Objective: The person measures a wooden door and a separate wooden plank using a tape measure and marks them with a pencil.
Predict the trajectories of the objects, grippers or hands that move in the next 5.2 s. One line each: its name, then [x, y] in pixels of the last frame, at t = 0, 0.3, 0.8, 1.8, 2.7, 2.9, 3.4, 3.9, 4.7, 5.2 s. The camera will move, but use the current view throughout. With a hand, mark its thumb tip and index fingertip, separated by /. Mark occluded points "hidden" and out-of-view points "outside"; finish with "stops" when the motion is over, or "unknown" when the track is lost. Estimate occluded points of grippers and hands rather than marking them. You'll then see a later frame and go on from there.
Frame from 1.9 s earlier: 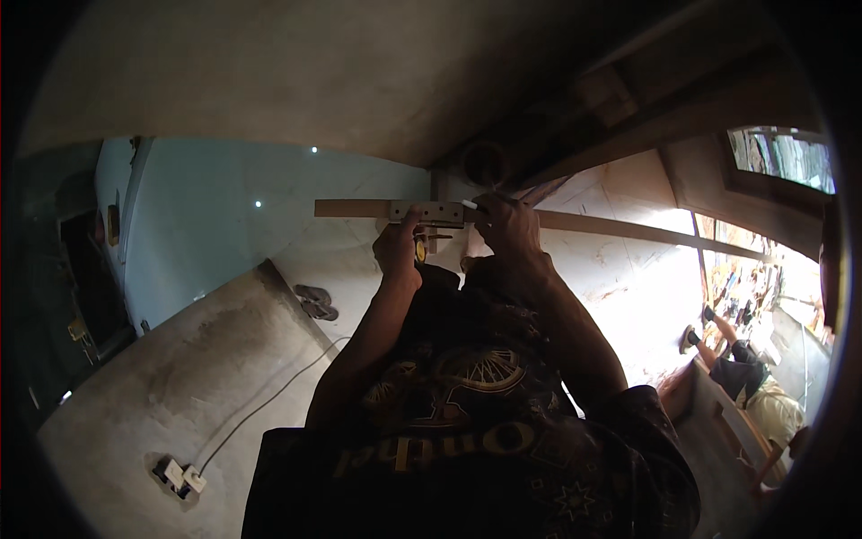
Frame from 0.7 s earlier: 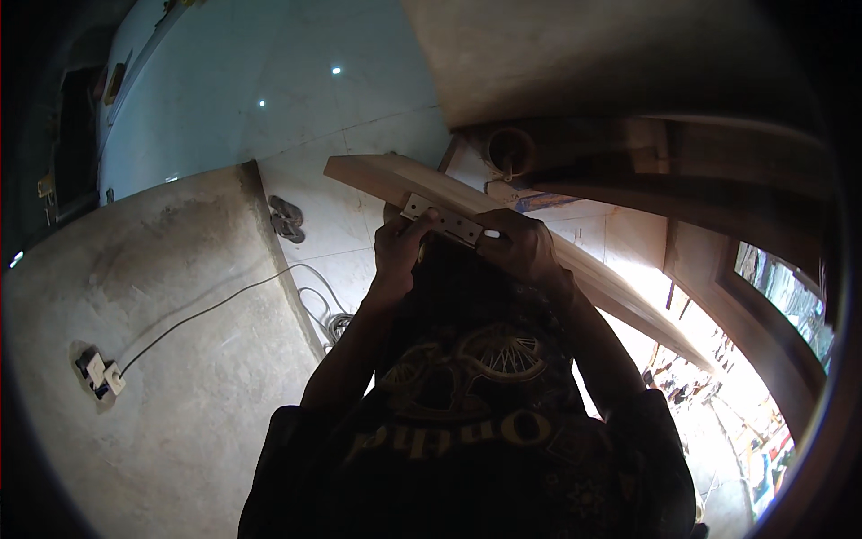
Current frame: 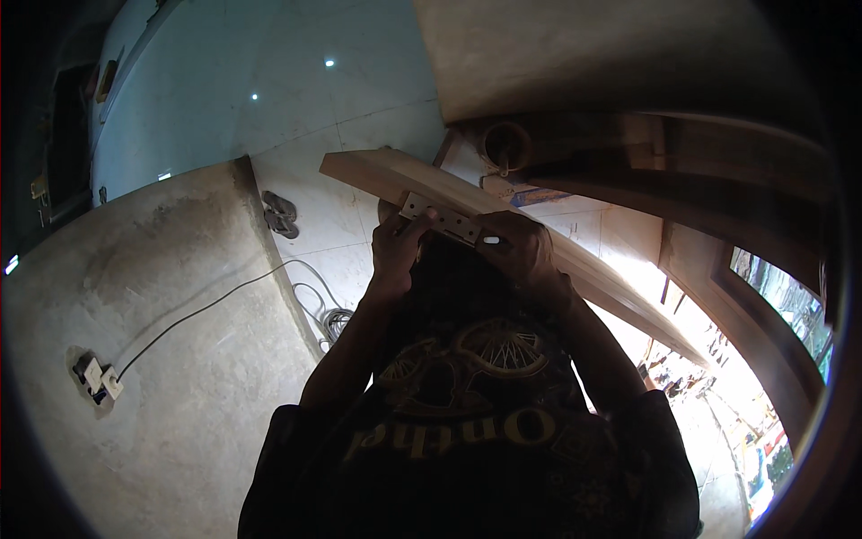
black marking pen with white cap: [493, 240] [492, 243] [489, 244] [495, 241] [470, 177] [457, 177] [454, 176] [475, 183] [518, 204] [509, 190]
right hand: [485, 247]/[481, 221] [485, 250]/[478, 224] [481, 249]/[477, 224] [482, 251]/[480, 225] [442, 192]/[447, 180] [431, 193]/[435, 180] [429, 193]/[433, 180] [448, 199]/[454, 188] [493, 219]/[496, 211] [480, 203]/[485, 193]

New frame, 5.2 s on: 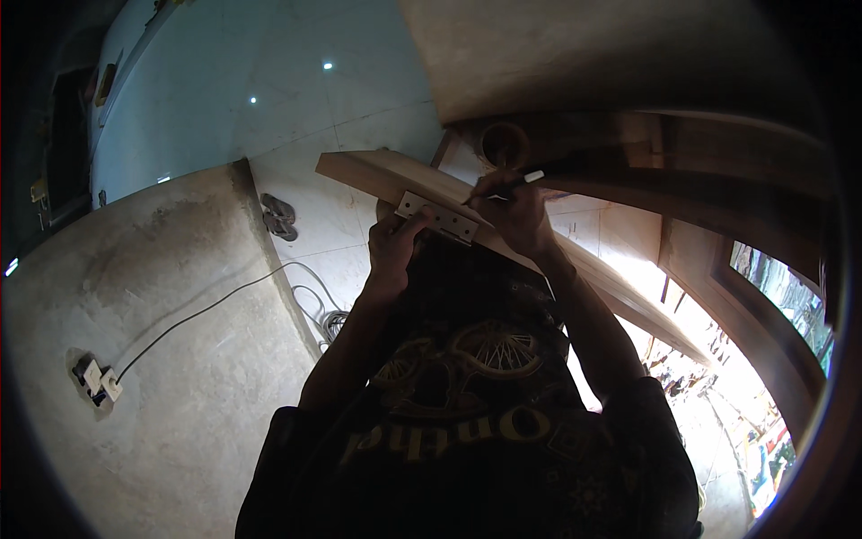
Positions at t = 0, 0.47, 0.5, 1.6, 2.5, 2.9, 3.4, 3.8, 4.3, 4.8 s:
metal door hinge: [436, 218] [430, 220] [431, 220] [434, 220] [434, 218] [421, 221] [378, 269] [372, 288] [369, 314] [367, 333]
black marking pen with white cap: [505, 189] [450, 171] [451, 171] [462, 173] [554, 201] [518, 247] [531, 208] [539, 180] [548, 165] [549, 155]
black and yellow tape measure: hidden hidden hidden hidden [413, 248] [402, 253] [368, 301] [363, 319] [361, 343] [361, 361]
grooved wooden door: [528, 241] [528, 241] [528, 241] [528, 241] [528, 241] [528, 242] [541, 224] [543, 208] [553, 209] [550, 203]
left hand: [424, 211]/[425, 220] [428, 213]/[427, 224] [428, 213]/[428, 224] [428, 212]/[427, 223] [423, 211]/[421, 219] [398, 215]/[410, 224] [361, 270]/[373, 276] [356, 288]/[366, 290] [353, 317]/[363, 322] [353, 336]/[360, 340]
right hand: [477, 202]/[481, 192] [422, 189]/[427, 178] [423, 189]/[427, 178] [432, 193]/[439, 183] [529, 223]/[533, 212] [520, 256]/[521, 237] [533, 212]/[540, 195] [538, 196]/[545, 174] [544, 184]/[548, 159] [545, 179]/[553, 152]

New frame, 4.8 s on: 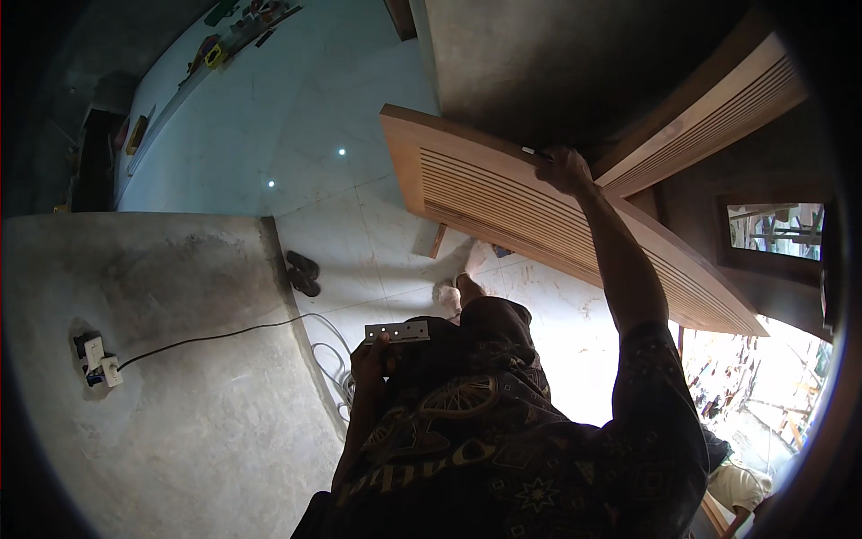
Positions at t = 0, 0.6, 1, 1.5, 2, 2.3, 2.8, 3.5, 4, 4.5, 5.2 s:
metal door hinge: [397, 331] [413, 323] [455, 320] [531, 291] [589, 268] [655, 263] [630, 245] [583, 224] [576, 213] stops
black marking pen with white cap: [539, 155] [554, 144] [472, 301] [540, 297] [597, 273] [663, 256] [640, 241] hidden hidden hidden hidden
black and yellow tape measure: [391, 361] [398, 351] [433, 331] [489, 314] [532, 271] [479, 198] [465, 145] [468, 147] stops
left hand: [383, 332]/[389, 341] [404, 323]/[405, 329] [451, 319]/[449, 319] [503, 334]/[501, 287] [545, 287]/[534, 258] [497, 208]/[495, 193] [477, 156]/[477, 143] [479, 156]/[484, 141] [480, 158]/[491, 141] [486, 156]/[488, 147] [487, 156]/[483, 155]
right hand: [539, 173]/[542, 153] [540, 157]/[550, 144] [462, 314]/[463, 305] [527, 296]/[510, 298] [576, 281]/[571, 275] [647, 248]/[642, 254] [625, 222]/[620, 234] [579, 198]/[574, 215] [569, 188]/[565, 209] [560, 184]/[558, 202] [566, 192]/[559, 202]

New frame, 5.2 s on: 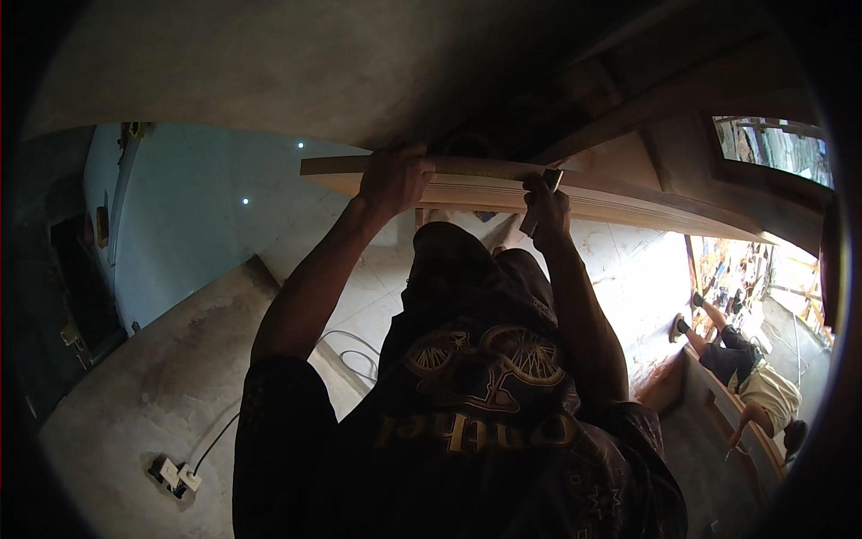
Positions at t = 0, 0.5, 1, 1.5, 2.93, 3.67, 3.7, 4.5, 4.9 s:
metal door hinge: [543, 199] [544, 200] [547, 196] [547, 195] [552, 185] [550, 190] [550, 189] [550, 228] [505, 239]
black and yellow tape measure: [409, 172] [409, 172] [411, 171] [410, 172] [413, 171] [413, 172] [413, 170] [440, 240] [475, 254]
left hand: [431, 174]/[426, 173] [429, 172]/[426, 171] [429, 172]/[425, 172] [431, 173]/[426, 171] [430, 172]/[423, 175] [431, 174]/[425, 174] [431, 174]/[425, 173] [465, 245]/[463, 225] [500, 260]/[501, 246]
right hand: [530, 178]/[526, 188] [528, 179]/[528, 187] [527, 176]/[529, 191] [526, 175]/[528, 194] [531, 176]/[528, 186] [533, 181]/[529, 182] [532, 180]/[528, 182] [540, 228]/[535, 233] [492, 241]/[498, 230]

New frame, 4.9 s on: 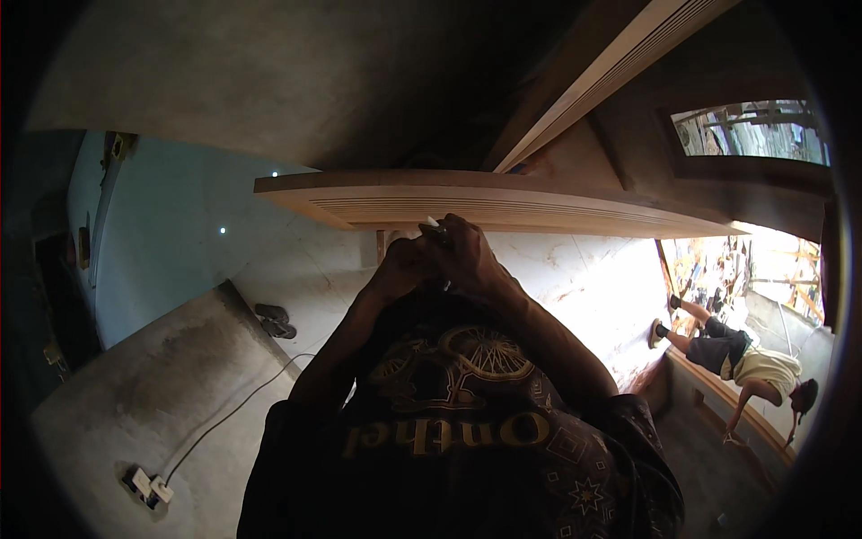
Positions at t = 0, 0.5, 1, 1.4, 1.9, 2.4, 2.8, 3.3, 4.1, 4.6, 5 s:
metal door hinge: [440, 245] [420, 267] [404, 299] [407, 297] [408, 291] [471, 250] [488, 202] [491, 189] stops
black marking pen with white cap: [439, 232] [516, 191] [501, 174] [498, 174] [507, 172] [501, 229] [525, 227] [527, 219] stops
black and yellow tape measure: [415, 263] [418, 294] [413, 323] [417, 321] [417, 316] [449, 263] [455, 240] [474, 219] [483, 210] stops
left hand: [439, 268]/[441, 254] [428, 281]/[431, 280] [412, 305]/[419, 297] [415, 303]/[421, 296] [417, 299]/[421, 293] [465, 271]/[454, 269] [465, 217]/[463, 218] [473, 196]/[476, 200] [481, 186]/[482, 202] stops
right hand: [421, 246]/[430, 236] [512, 173]/[494, 189] [474, 180]/[476, 176] [472, 180]/[474, 175] [478, 173]/[481, 174] [481, 245]/[478, 230] [505, 204]/[508, 209] [508, 194]/[506, 198] stops

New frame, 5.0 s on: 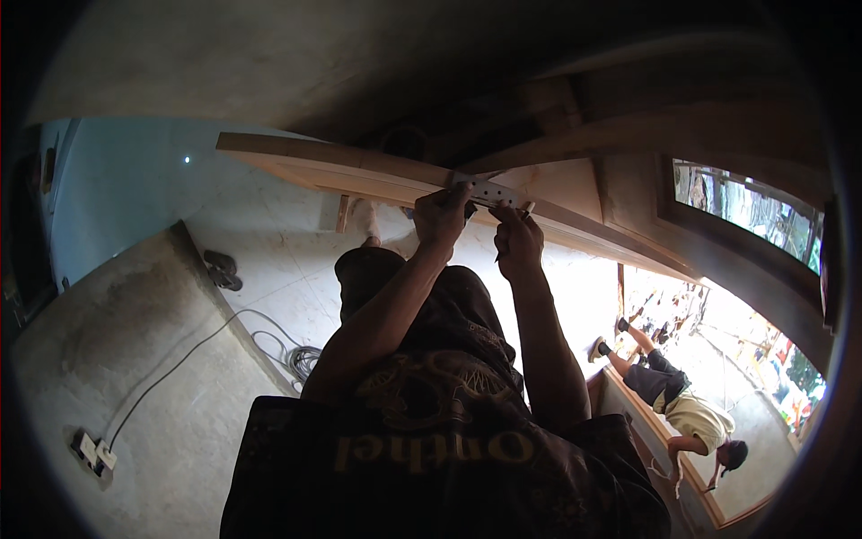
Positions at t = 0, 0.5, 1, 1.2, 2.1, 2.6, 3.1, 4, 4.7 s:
black marking pen with white cap: [515, 230] [515, 228] [520, 231] [521, 228] [543, 208] [544, 205] [533, 196] [456, 152] [442, 153]
left hand: [471, 184]/[465, 206] [466, 182]/[461, 204] [474, 182]/[467, 208] [475, 182]/[467, 207] [457, 183]/[453, 197] [458, 180]/[452, 191] [468, 179]/[464, 199] [478, 182]/[477, 198] [478, 177]/[476, 201]
right hand: [503, 204]/[500, 207] [501, 201]/[497, 205] [508, 204]/[503, 204] [511, 206]/[504, 207] [540, 201]/[534, 201] [541, 197]/[537, 201] [524, 194]/[528, 185] [461, 155]/[454, 144] [453, 161]/[447, 153]

